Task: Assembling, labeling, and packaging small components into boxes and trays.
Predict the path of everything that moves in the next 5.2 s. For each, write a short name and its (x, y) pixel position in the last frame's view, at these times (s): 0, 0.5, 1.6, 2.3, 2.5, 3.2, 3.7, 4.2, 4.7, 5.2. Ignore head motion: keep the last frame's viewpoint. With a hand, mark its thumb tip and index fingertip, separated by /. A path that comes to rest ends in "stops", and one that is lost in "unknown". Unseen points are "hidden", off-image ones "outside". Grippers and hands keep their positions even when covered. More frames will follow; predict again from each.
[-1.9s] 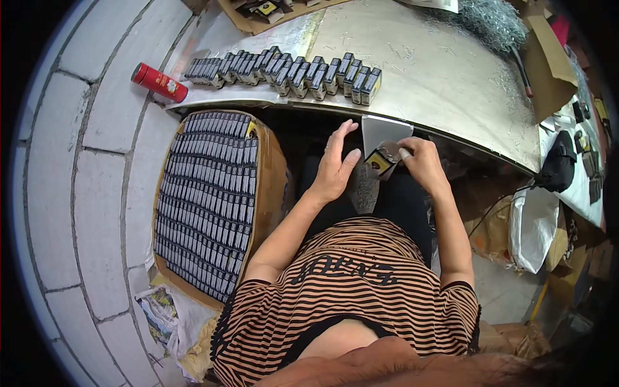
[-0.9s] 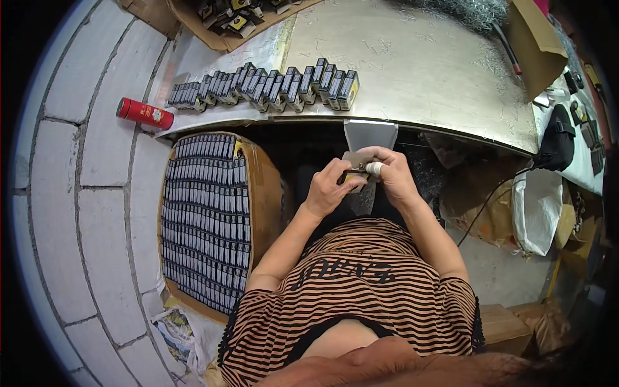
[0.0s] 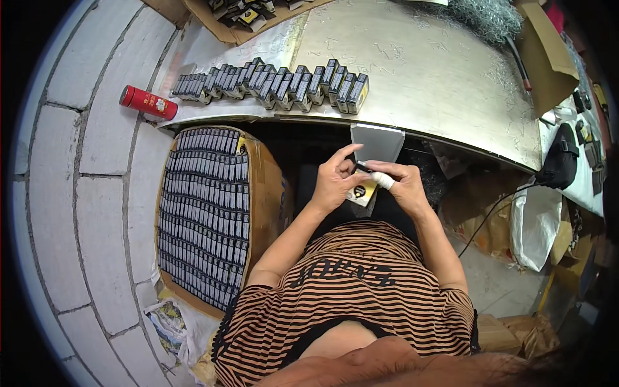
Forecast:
small black and yellow box: (362, 189) (364, 107) stops
small black and yellow box: hidden hidden (261, 0) (313, 106) (330, 181) (369, 199) (367, 198) (363, 213) (349, 188) (359, 183)
left hand: (369, 176)/(362, 147) (331, 50)/(334, 39) outside (296, 92)/(306, 77) (329, 172)/(333, 164) (365, 201)/(373, 186) (369, 196)/(374, 185) (367, 213)/(371, 206) (348, 191)/(339, 165) (358, 198)/(352, 178)
right hand: (376, 174)/(370, 165) (437, 126)/(429, 107) (282, 54)/(279, 40) (419, 87)/(416, 71) (453, 100)/(458, 85) (385, 156)/(379, 134) (381, 184)/(374, 176) (374, 192)/(370, 184) (372, 187)/(366, 170) (370, 182)/(355, 165)

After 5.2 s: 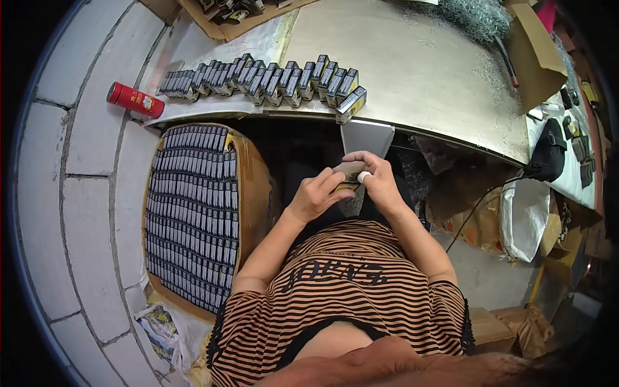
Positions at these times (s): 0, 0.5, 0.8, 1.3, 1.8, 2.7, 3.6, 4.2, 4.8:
small black and yellow box: (351, 104) (351, 104) (351, 104) (351, 104) (350, 86) hidden hidden hidden hidden
small black and yellow box: (350, 178) (346, 185) (347, 194) (375, 118) (360, 94) hidden hidden hidden hidden
long row of small black boxes: (289, 82) (289, 82) (289, 82) (289, 82) (278, 81) (276, 82) (299, 80) stops
left hand: (348, 193)/(342, 173) (350, 184)/(336, 159) (353, 188)/(342, 157) (342, 99)/(337, 85) (345, 72)/(337, 57) (349, 156)/(356, 160) (248, 61)/(233, 61) (256, 61)/(243, 68) (262, 55)/(256, 63)
right hand: (361, 176)/(346, 160) (358, 171)/(352, 165) (361, 179)/(356, 171) (390, 113)/(384, 102) (348, 118)/(367, 80) (258, 45)/(251, 54) (366, 87)/(379, 88) (353, 81)/(375, 90) (353, 78)/(375, 82)

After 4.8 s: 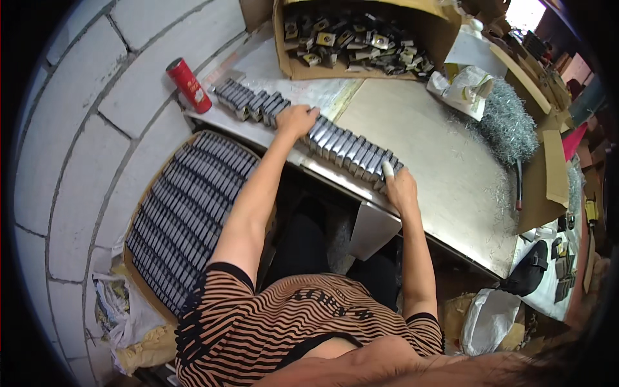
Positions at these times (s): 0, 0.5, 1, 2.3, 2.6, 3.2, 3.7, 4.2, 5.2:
long row of small black boxes: (344, 149) (385, 164) (384, 172) (149, 289) (148, 292) (151, 294) (148, 291) stops
left hand: (317, 110)/(308, 114) (335, 149)/(321, 128) (341, 135)/(326, 133) (126, 255)/(122, 248) (128, 266)/(122, 258) (139, 272)/(129, 266) (147, 291)/(141, 280) (155, 300)/(151, 290) (157, 302)/(157, 295)
right hand: (385, 166)/(401, 174) (430, 202)/(450, 190) (436, 185)/(442, 198) (181, 311)/(181, 317) (180, 313)/(183, 322) (180, 307)/(183, 323) (181, 304)/(180, 321) (184, 316)/(188, 322) (190, 321)/(176, 315)

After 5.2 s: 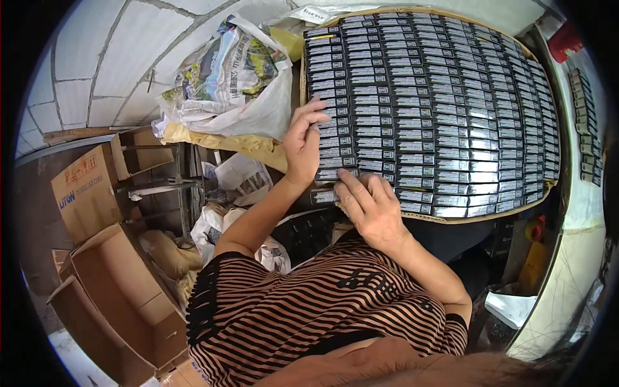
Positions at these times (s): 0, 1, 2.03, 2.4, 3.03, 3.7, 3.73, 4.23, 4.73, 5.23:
long row of small black boxes: (332, 111) (325, 91) (315, 119) (316, 99) stops
handful of small black boxes: (326, 193) (413, 175) (431, 165) (467, 177) (585, 181) (592, 200) stops
left hand: (315, 128)/(327, 122) (344, 144)/(333, 105) (344, 56)/(321, 29) (455, 179)/(487, 133) (582, 187)/(592, 167) (590, 188)/(604, 185) unknown
right hand: (348, 204)/(341, 184) (415, 194)/(426, 163) (445, 193)/(457, 155) (470, 200)/(489, 172) (529, 337)/(539, 338) (523, 366)/(521, 371) (528, 358)/(528, 363) (548, 322)/(557, 319) (549, 322)/(558, 322) (532, 337)/(547, 337)

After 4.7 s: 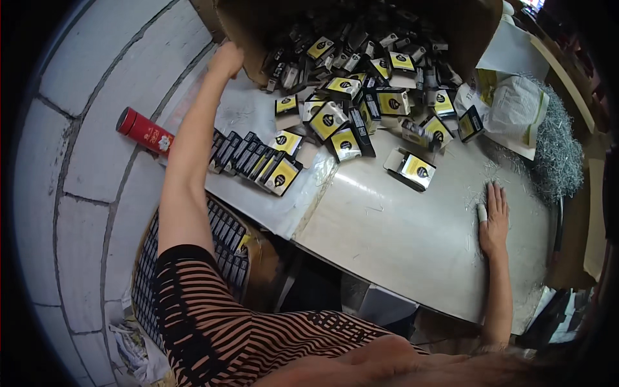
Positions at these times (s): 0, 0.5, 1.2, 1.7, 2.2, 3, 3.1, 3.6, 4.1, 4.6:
large cardboard carton of empty boxes: (353, 34) (363, 44) stops
small black and yellow box: (414, 170) (414, 161) (410, 146) (312, 217) (330, 301) (361, 317) (360, 319) (362, 316) (347, 318) (349, 338)
left hand: (240, 52)/(231, 57) (407, 186)/(413, 164) (405, 160)/(402, 144) (307, 235)/(305, 206) (333, 306)/(337, 297) (364, 315)/(369, 309) (363, 317)/(368, 310) (356, 327)/(369, 307) (347, 324)/(354, 314) (352, 347)/(352, 333)
right hand: (483, 207)/(493, 185) (480, 253)/(494, 225) (506, 280)/(522, 268) (500, 255)/(518, 246) (434, 253)/(457, 231) (392, 243)/(395, 220) (390, 250)/(393, 227) (385, 331)/(379, 319) (385, 334)/(382, 324) (368, 335)/(357, 312)

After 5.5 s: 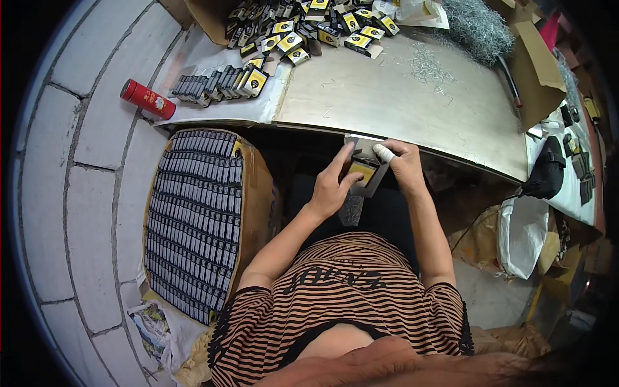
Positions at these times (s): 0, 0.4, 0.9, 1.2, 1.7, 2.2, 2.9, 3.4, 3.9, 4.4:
small black and yellow box: (362, 170) (355, 185) (358, 182) (357, 176) (248, 80) (254, 91) stops
small black and yellow box: hidden hidden hidden hidden hidden (264, 68) (320, 128) (347, 204) (356, 201) (354, 198)
left hand: (361, 177)/(350, 145) (358, 185)/(345, 154) (364, 181)/(344, 138) (363, 169)/(349, 135) (281, 87)/(278, 82) (254, 77)/(256, 62) (328, 120)/(323, 111) (357, 205)/(360, 198) (361, 209)/(365, 198) (357, 206)/(358, 193)
right hand: (375, 150)/(372, 149) (361, 167)/(356, 162) (365, 161)/(362, 159) (366, 155)/(364, 153) (396, 104)/(399, 87) (408, 97)/(405, 78) (378, 107)/(378, 89) (362, 146)/(359, 121) (365, 203)/(357, 195) (362, 197)/(362, 194)

